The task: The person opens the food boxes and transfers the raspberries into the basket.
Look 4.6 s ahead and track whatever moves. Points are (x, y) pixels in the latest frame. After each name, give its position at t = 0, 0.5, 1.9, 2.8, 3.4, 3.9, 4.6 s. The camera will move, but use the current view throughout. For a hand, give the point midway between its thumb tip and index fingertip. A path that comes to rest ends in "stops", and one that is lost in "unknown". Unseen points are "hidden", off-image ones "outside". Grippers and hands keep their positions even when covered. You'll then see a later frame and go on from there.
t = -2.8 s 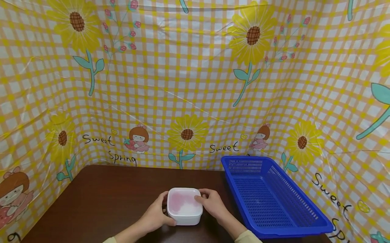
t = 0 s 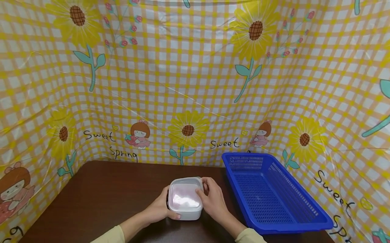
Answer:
translucent plastic box lid: (186, 193) (187, 193) (186, 175) (183, 177) stops
left hand: (189, 198) (189, 199) (186, 198) stops
right hand: (208, 185) (209, 185) (209, 174) (204, 176) stops

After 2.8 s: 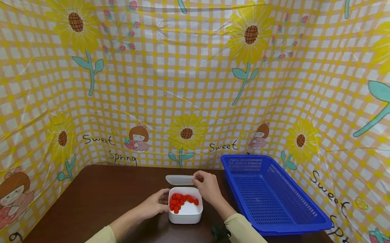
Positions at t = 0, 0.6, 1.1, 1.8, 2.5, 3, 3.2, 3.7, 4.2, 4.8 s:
right hand: (203, 178) (204, 183) (202, 183) (202, 181) (199, 183) (191, 190) (189, 191) stops

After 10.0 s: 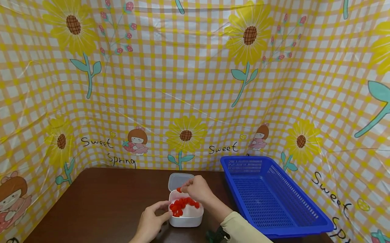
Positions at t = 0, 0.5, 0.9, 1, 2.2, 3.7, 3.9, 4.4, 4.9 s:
red raspberry: (179, 190) (194, 176) (208, 168) (214, 166) (242, 167) (254, 195) stops
right hand: (192, 188) (207, 176) (222, 167) (227, 165) (258, 166) (268, 175) (262, 172) (243, 167) (230, 167)

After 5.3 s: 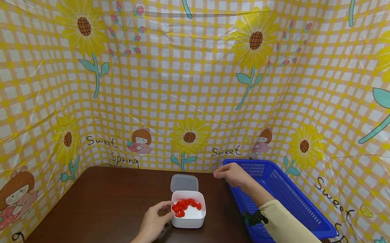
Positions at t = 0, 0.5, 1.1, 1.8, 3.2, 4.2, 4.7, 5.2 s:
right hand: (224, 173) (214, 181) (201, 191) (194, 196) (191, 205) stops

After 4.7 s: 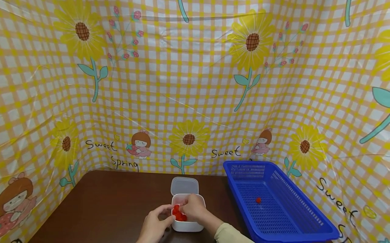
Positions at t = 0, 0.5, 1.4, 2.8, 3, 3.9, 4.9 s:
red raspberry: hidden (176, 208) (176, 203) (200, 180) (205, 177) (225, 169) (245, 176)
right hand: (190, 209) (190, 209) (189, 202) (212, 180) (217, 177) (237, 168) (256, 176)

